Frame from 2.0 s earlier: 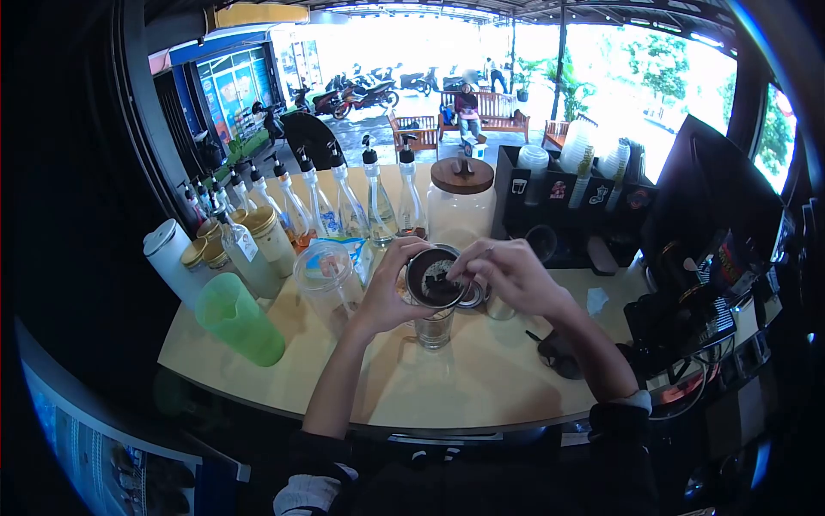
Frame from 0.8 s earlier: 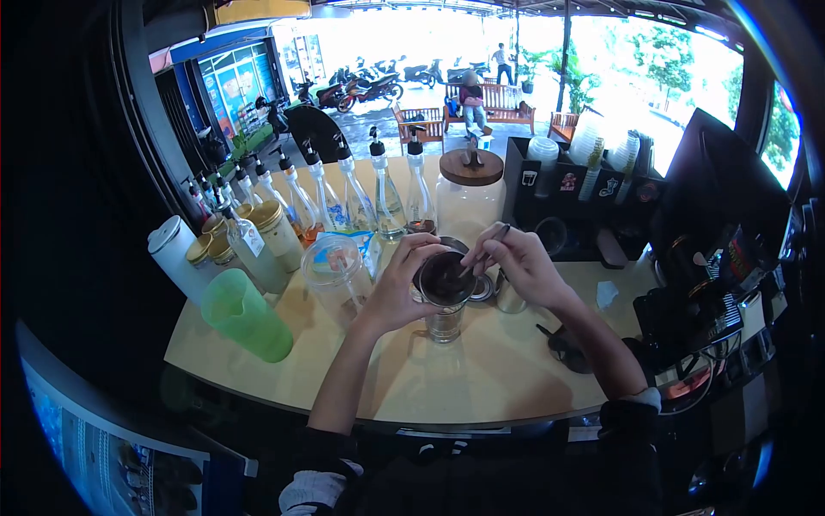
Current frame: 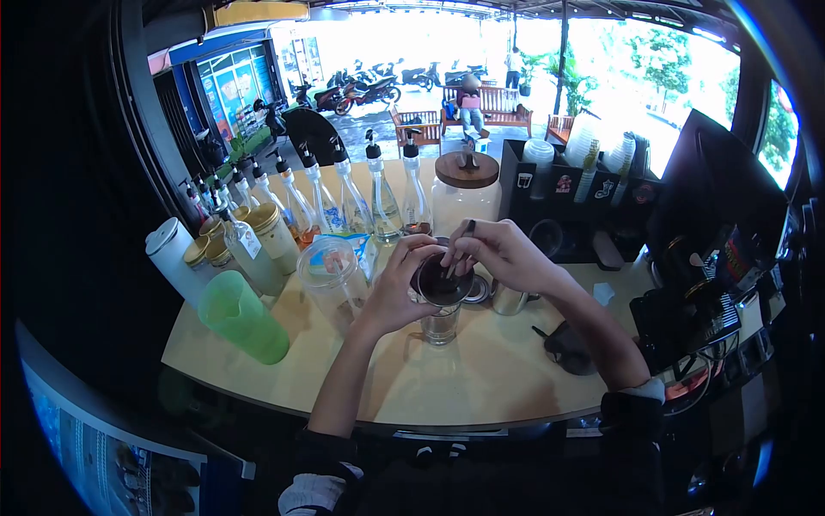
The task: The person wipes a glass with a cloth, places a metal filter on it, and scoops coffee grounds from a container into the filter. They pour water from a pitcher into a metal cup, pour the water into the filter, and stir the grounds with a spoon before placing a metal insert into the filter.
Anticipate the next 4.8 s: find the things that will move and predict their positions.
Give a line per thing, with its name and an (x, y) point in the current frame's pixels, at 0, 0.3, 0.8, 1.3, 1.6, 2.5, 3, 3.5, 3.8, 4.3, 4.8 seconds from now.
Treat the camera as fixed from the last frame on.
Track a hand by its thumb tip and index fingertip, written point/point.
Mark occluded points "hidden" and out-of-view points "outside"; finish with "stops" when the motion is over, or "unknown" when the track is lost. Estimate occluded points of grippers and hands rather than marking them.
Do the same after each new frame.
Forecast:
metal spoon: (455, 252) (464, 252) (484, 251) (485, 267) (487, 258) (490, 253) (444, 264) (414, 254) (415, 258) (393, 251) (399, 251)
small steel pouring cup with handle: (508, 301) (508, 301) (508, 301) (508, 301) (508, 301) (508, 301) (508, 301) (510, 287) (510, 289) (504, 245) (464, 231)
left hand: (442, 303)/(440, 245) (443, 305)/(441, 247) (447, 305)/(440, 248) (451, 310)/(437, 252) (448, 310)/(438, 253) (447, 299)/(429, 247) (442, 272)/(439, 249) (426, 252)/(426, 242) (422, 254)/(422, 245) (399, 249)/(399, 240) (404, 246)/(403, 238)
right hand: (463, 232)/(457, 247) (472, 236)/(462, 249) (490, 238)/(480, 245) (498, 248)/(486, 256) (496, 239)/(485, 247) (510, 236)/(495, 239) (454, 263)/(451, 252) (537, 280)/(537, 279) (535, 286)/(535, 288) (533, 231)/(538, 233) (479, 212)/(492, 206)

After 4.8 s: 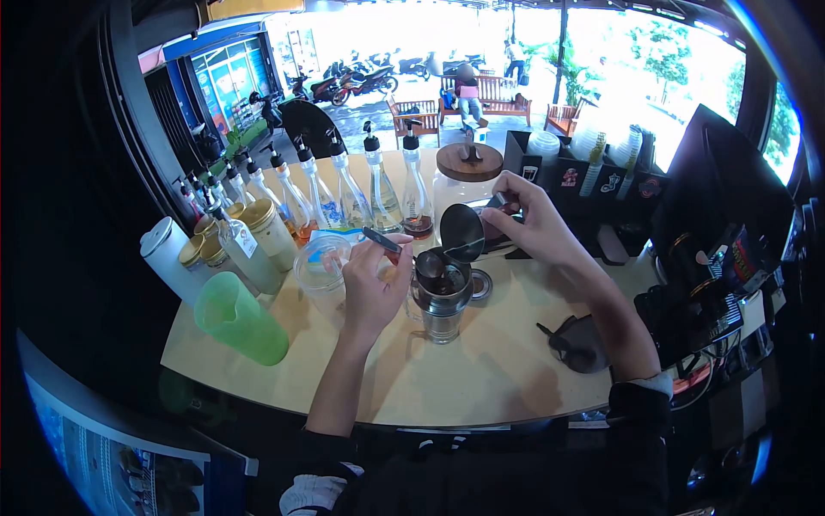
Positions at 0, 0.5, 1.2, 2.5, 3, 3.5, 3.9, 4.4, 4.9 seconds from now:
metal spoon: (401, 252) (402, 250) (398, 249) (383, 271) (387, 274) (401, 271) (405, 269) (413, 283) (414, 295)
small steel pouring cup with handle: (469, 230) (462, 227) (469, 224) (459, 228) (467, 224) (491, 227) (485, 235) (481, 246) (502, 243)
left hand: (407, 245)/(405, 237) (408, 245)/(406, 236) (405, 249)/(405, 241) (394, 268)/(393, 264) (400, 272)/(397, 264) (411, 271)/(410, 264) (412, 270)/(411, 264) (423, 278)/(423, 268) (422, 291)/(424, 277)
right hand: (485, 209)/(499, 203) (473, 213)/(486, 202) (479, 205)/(492, 196) (466, 213)/(478, 200) (474, 206)/(488, 195) (498, 212)/(508, 197) (494, 220)/(506, 208) (494, 230)/(508, 219) (522, 219)/(533, 221)

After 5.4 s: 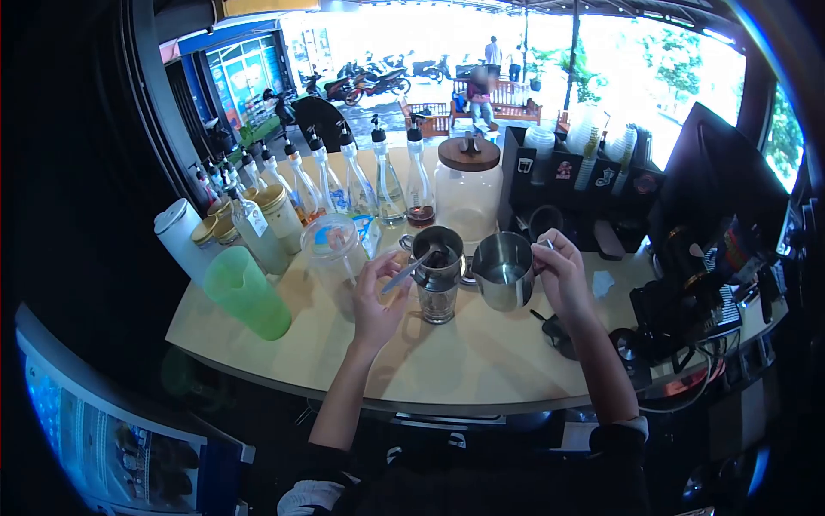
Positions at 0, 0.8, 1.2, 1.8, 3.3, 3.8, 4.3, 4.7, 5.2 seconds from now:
small steel pouring cup with handle: (503, 268) (320, 345) stops
green plastic pitcher: (246, 294) (240, 296) (242, 294) (245, 296) hidden (234, 282) (234, 281) (243, 285) (252, 300)
left hand: (409, 277)/(397, 251) (257, 313)/(219, 294) (259, 305)/(224, 276) (258, 322)/(216, 278) unknown
right hand: (534, 241)/(543, 248) (339, 328)/(346, 336) (338, 333)/(339, 339) stops

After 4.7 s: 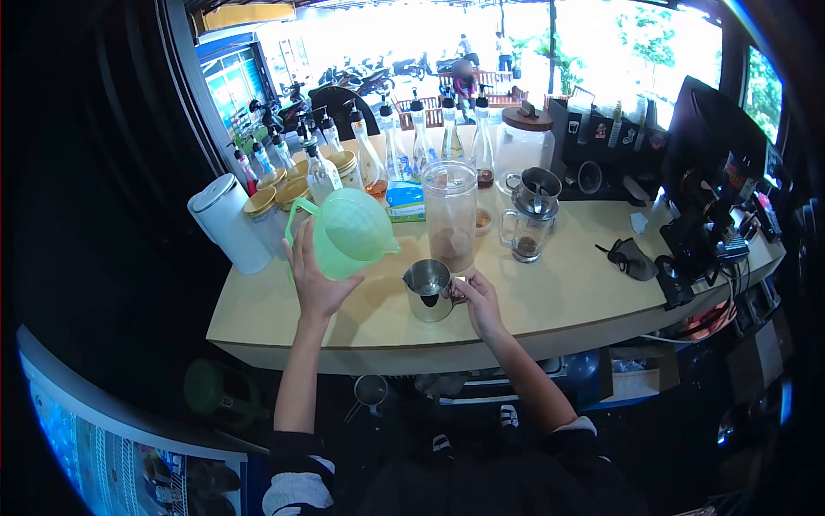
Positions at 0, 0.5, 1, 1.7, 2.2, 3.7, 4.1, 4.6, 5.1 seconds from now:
metal spoon: (538, 196) (538, 196) (538, 196) (538, 196) (537, 197) (533, 174) (533, 173) (536, 174) (542, 175)
small steel pouring cup with handle: (429, 289) (426, 289) (433, 294) (664, 155) (679, 86) (618, 77) (621, 75) (627, 75) (624, 153)
green plastic pitcher: (346, 236) (352, 254) stops
left hand: (358, 267)/(314, 215) (382, 269)/(323, 232) (375, 272)/(314, 250) (526, 227)/(519, 201) (541, 207)/(530, 181) (531, 174)/(533, 164) (530, 172)/(533, 163) (532, 175)/(535, 163) (539, 177)/(543, 166)
right hand: (458, 276)/(457, 282) (459, 276)/(458, 282) (468, 272)/(474, 282) (612, 224)/(616, 229) (614, 158)/(621, 161) (579, 136)/(587, 136) (584, 133)/(588, 133) (587, 130)/(595, 131) (597, 195)/(606, 199)

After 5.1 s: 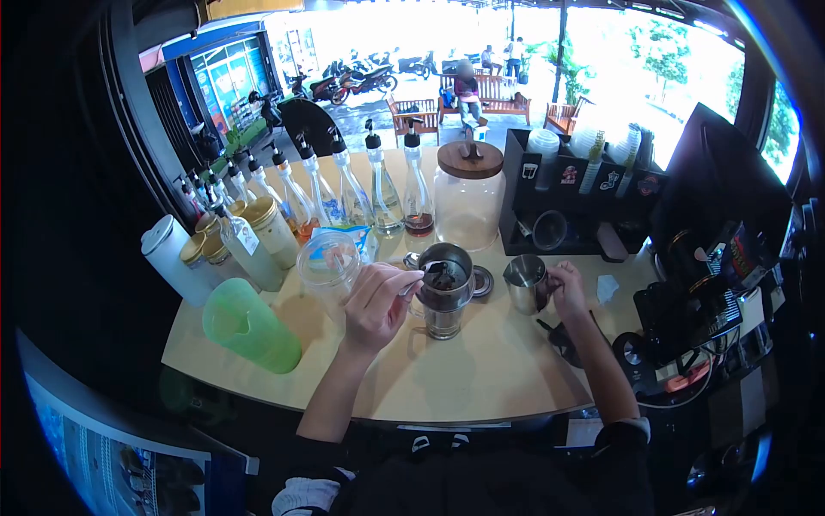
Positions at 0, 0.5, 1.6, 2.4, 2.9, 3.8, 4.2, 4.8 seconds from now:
metal spoon: (420, 279) (442, 281) (473, 280) (479, 282) (464, 289) (469, 270) (473, 261) (476, 260)
small steel pouring cup with handle: (526, 283) (511, 297) stops
left hand: (419, 279)/(418, 269) (435, 280)/(444, 270) (460, 287)/(435, 237) (444, 295)/(436, 235) stops
right hand: (547, 264)/(557, 269) (543, 269)/(547, 262) (475, 291)/(476, 271) (488, 286)/(480, 272) (490, 293)/(476, 283) (498, 257)/(487, 257) (501, 247)/(490, 250) (499, 236)/(490, 242)

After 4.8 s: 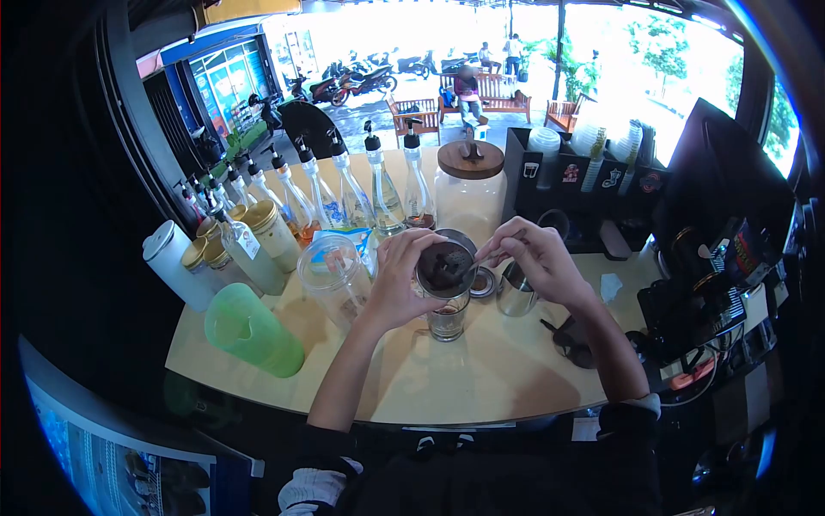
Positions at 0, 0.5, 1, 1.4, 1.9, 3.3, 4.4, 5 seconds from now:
metal spoon: (477, 262) (484, 259) (482, 267) (481, 283) (475, 270) (483, 274) (492, 303) (491, 316)
right hand: (501, 237)/(491, 243) (500, 234)/(491, 242) (499, 243)/(491, 250) (500, 257)/(490, 258) (496, 260)/(484, 260) (504, 261)/(489, 262) (492, 323)/(491, 314) (549, 278)/(550, 269)

